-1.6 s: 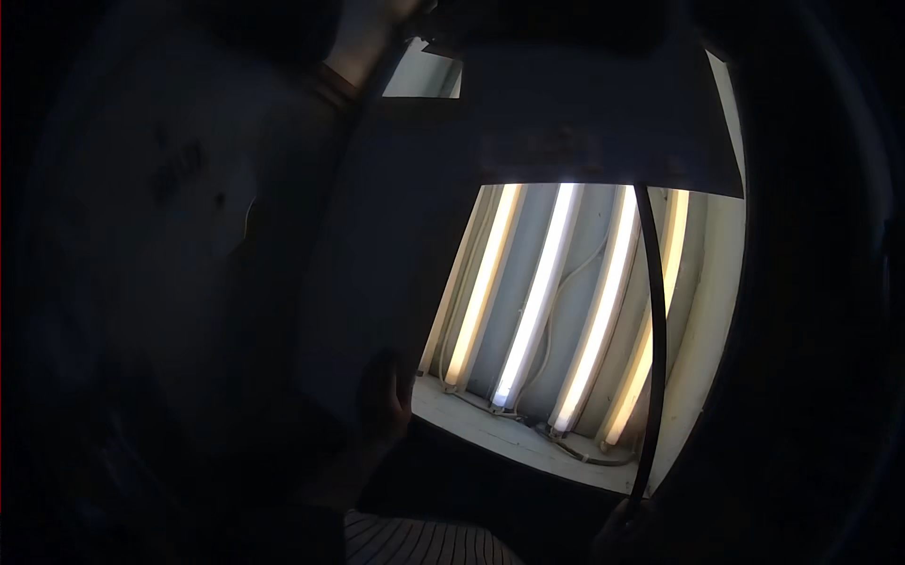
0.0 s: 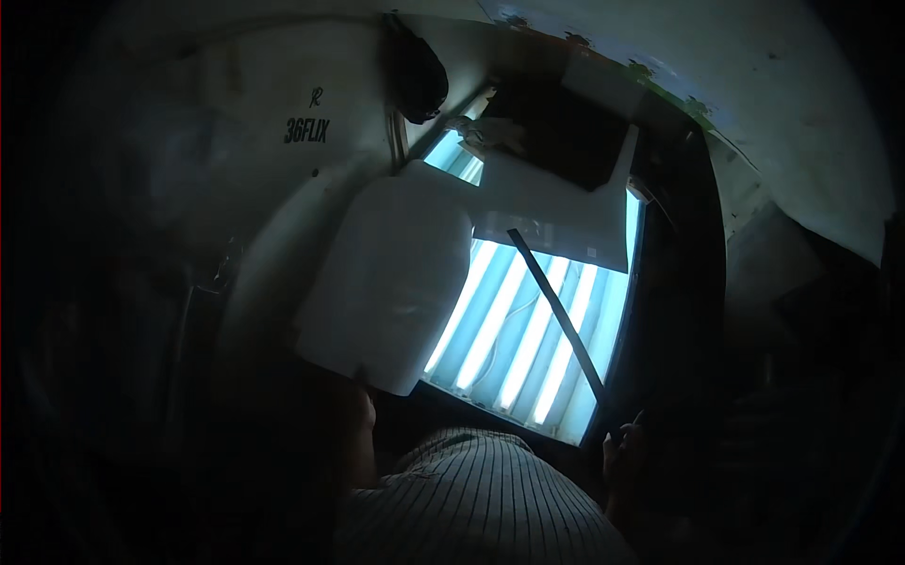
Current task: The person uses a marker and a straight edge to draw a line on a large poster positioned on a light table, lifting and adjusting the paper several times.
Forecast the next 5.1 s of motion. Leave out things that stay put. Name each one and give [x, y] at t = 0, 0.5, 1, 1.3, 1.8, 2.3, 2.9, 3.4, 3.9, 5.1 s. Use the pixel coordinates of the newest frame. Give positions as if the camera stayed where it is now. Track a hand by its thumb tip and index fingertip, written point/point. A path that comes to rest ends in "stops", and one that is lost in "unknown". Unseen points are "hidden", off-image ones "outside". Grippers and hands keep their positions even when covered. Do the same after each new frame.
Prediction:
long black straight edge: [561, 314] [576, 348] [550, 353] [549, 349] [543, 351] [543, 355] [540, 357] [539, 356] [540, 353] [559, 379]
marker pen: [631, 425] [615, 438] [581, 444] [588, 442] [582, 448] [581, 450] [580, 451] [581, 448] [580, 447] hidden
printed poster with crest and illustration: [386, 282] [496, 350] stops
bunch of white-backed poster sheets: [552, 215] [552, 215] [552, 215] [552, 215] [560, 206] [558, 197] [564, 196] [569, 193] [552, 197] [604, 226]
left hand: [356, 364]/[354, 356] [498, 455]/[501, 453] [538, 324]/[530, 294] [534, 318]/[533, 292] [538, 222]/[540, 210] [522, 201]/[544, 193] [525, 203]/[543, 195] [540, 201]/[549, 188] [497, 186]/[475, 172] [493, 180]/[490, 174]
right hand: [610, 436]/[623, 428] [592, 446]/[604, 443] [557, 445]/[570, 437] [568, 443]/[581, 433] [565, 445]/[577, 441] [566, 446]/[574, 444] [565, 446]/[572, 445] [563, 442]/[570, 441] [562, 441]/[570, 439] [535, 471]/[542, 471]

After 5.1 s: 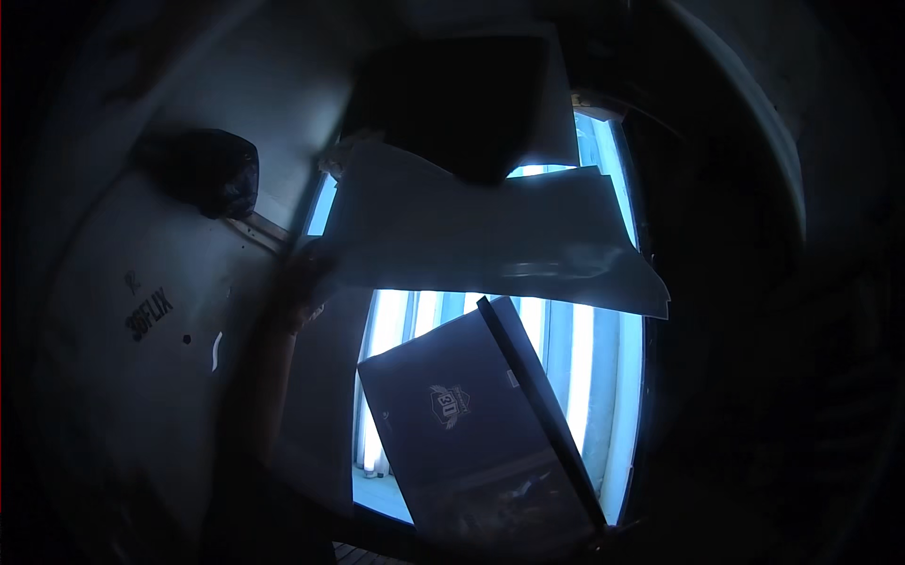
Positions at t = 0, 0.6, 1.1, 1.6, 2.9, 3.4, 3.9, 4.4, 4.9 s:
long black straight edge: [547, 417] [500, 421] [502, 427] [505, 419] [510, 435] [511, 426] [510, 435] [507, 457] [498, 458]
marker pen: hidden [584, 520] [581, 523] [577, 528] [556, 543] [556, 544] [553, 545] [549, 564] outside
printed poster with crest and illustration: [478, 441] [478, 441] [478, 441] [430, 437] [426, 443] stops
bunch of white-backed poster sheets: [488, 237] [389, 141] [384, 155] [361, 241] stops
left hand: [296, 265]/[296, 252] [242, 151]/[252, 142] [303, 195]/[273, 181] [436, 409]/[424, 364] [478, 368]/[457, 321] unknown
right hand: [555, 534]/[564, 531] [561, 518]/[571, 514] [569, 522]/[577, 518] [546, 531]/[558, 523] [534, 535]/[550, 530] [535, 538]/[549, 533] [534, 537]/[548, 534] [534, 559]/[542, 552] [534, 562]/[541, 554]

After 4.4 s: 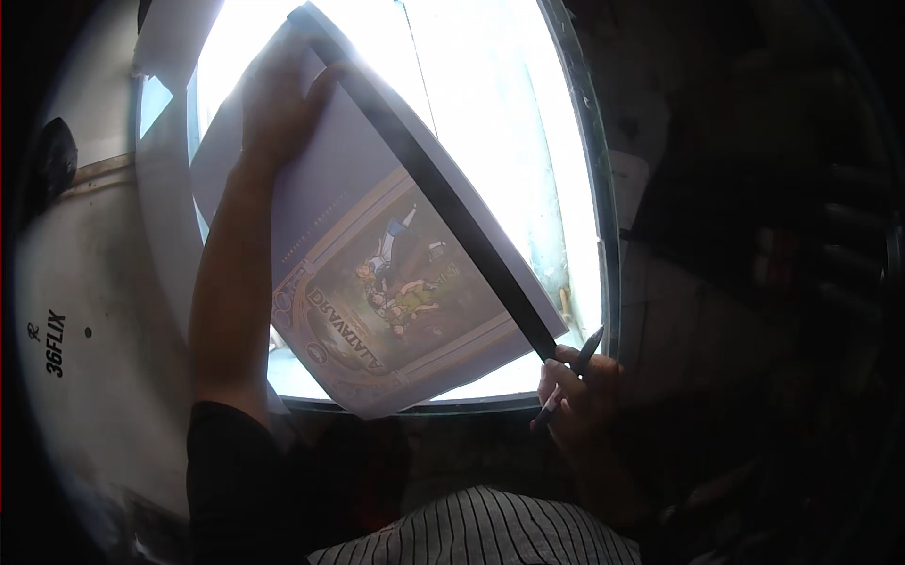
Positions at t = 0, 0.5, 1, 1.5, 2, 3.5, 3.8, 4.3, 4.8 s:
long black straight edge: [433, 184] [433, 197] [440, 188] [426, 147] [411, 138] [404, 148] [415, 156] [442, 189] [442, 191]
marker pen: [567, 379] [564, 382] [564, 384] [577, 382] [593, 372] [523, 328] [529, 322] [634, 336] [611, 351]
right hand: [544, 369]/[549, 359] [545, 375]/[548, 363] [549, 379]/[548, 369] [561, 370]/[561, 365] [573, 372]/[587, 349] [481, 291]/[486, 279] [488, 309]/[496, 302] [590, 314]/[601, 317] [573, 330]/[585, 333]

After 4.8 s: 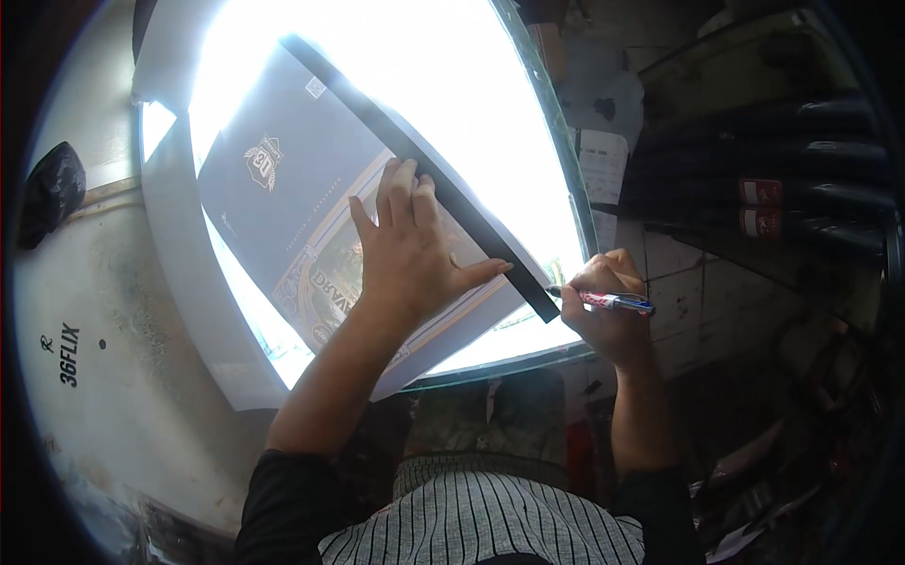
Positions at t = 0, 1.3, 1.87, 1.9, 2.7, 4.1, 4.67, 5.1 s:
long black straight edge: [430, 172] hidden [410, 153] [417, 152] [420, 171] [417, 141] [529, 141] [618, 160]
marker pen: [602, 299] [606, 290] [599, 287] [617, 304] [586, 310] outside [629, 301] [637, 344]
printed poster with crest and illustration: [351, 219] [351, 219] [351, 219] [351, 219] [351, 219] [351, 219] [383, 167] [391, 167]
right hand: [563, 284]/[574, 285] [567, 281]/[578, 280] [560, 285]/[568, 287] [565, 300]/[572, 301] [544, 314]/[554, 311] outside [580, 303]/[629, 266] [622, 319]/[648, 298]

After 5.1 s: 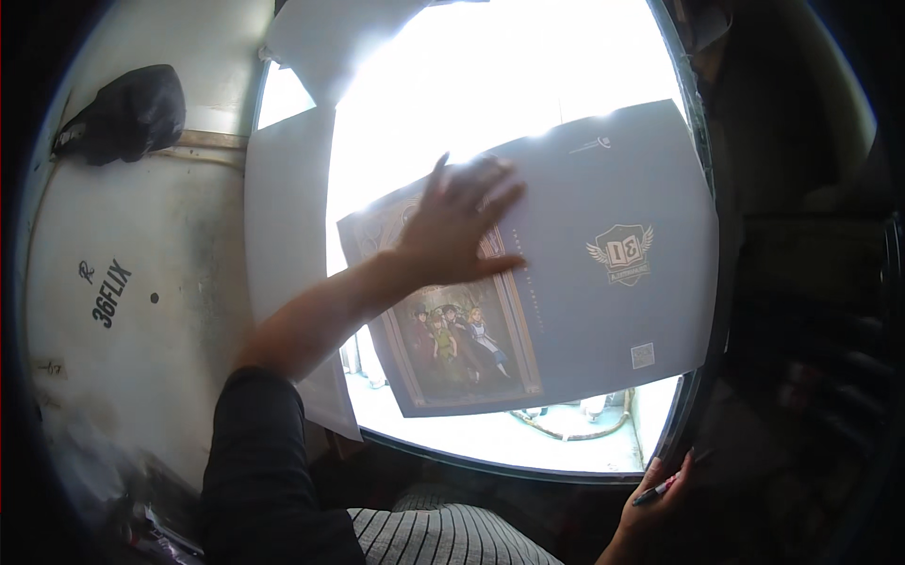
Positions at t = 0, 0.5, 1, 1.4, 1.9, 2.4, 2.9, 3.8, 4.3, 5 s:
long black straight edge: [714, 332] [532, 303] [526, 290] [527, 287] [528, 291] [529, 288] [531, 289] [524, 303] [521, 304] [515, 302]
marker pen: [667, 483] [588, 471] [578, 470] [571, 473] stops
left hand: [519, 272]/[532, 191] [476, 201]/[466, 160] [491, 215]/[473, 156] [491, 215]/[473, 154] [490, 216]/[473, 157] [495, 216]/[475, 157] [495, 216]/[475, 157] [500, 231]/[481, 153] [496, 242]/[478, 151] unknown
right hand: [665, 462]/[690, 451] [571, 457]/[588, 444] [557, 458]/[575, 445] [565, 461]/[570, 445] [564, 462]/[568, 447] [562, 465]/[566, 450] [562, 465]/[565, 451] [553, 463]/[559, 450] stops

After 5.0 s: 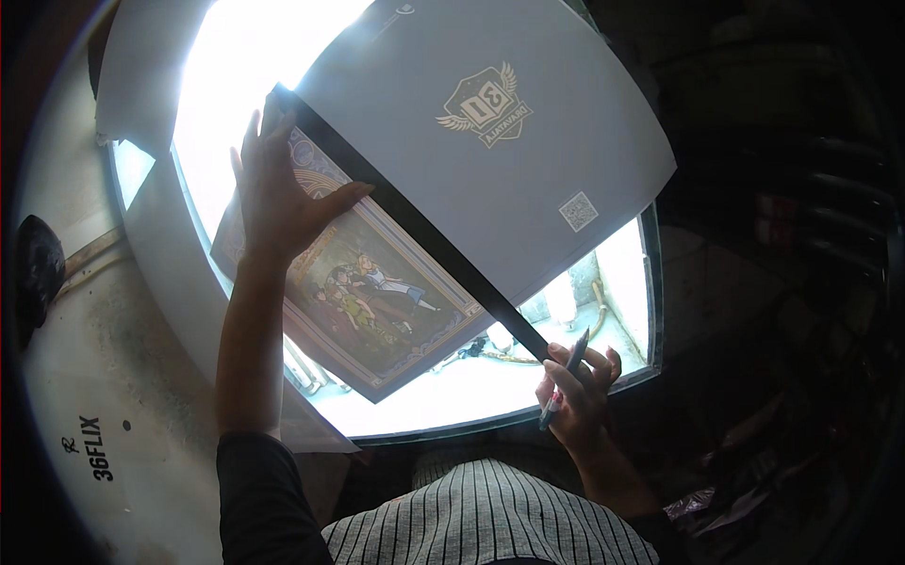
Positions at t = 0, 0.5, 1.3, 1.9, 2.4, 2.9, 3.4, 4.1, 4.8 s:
long black straight edge: [421, 230] [421, 229] [422, 215] [433, 232] [428, 216] [438, 218] [448, 240] [430, 245] [438, 236]
marker pen: [566, 379] [565, 379] [571, 376] [593, 362] [346, 62] [428, 150] [597, 394] [566, 392] [568, 394]
right hand: [550, 368]/[549, 358] [551, 372]/[549, 360] [558, 367]/[553, 360] [568, 362]/[584, 333] [306, 82]/[315, 69] [383, 153]/[388, 141] [576, 378]/[579, 365] [555, 382]/[545, 371] [554, 377]/[550, 368]

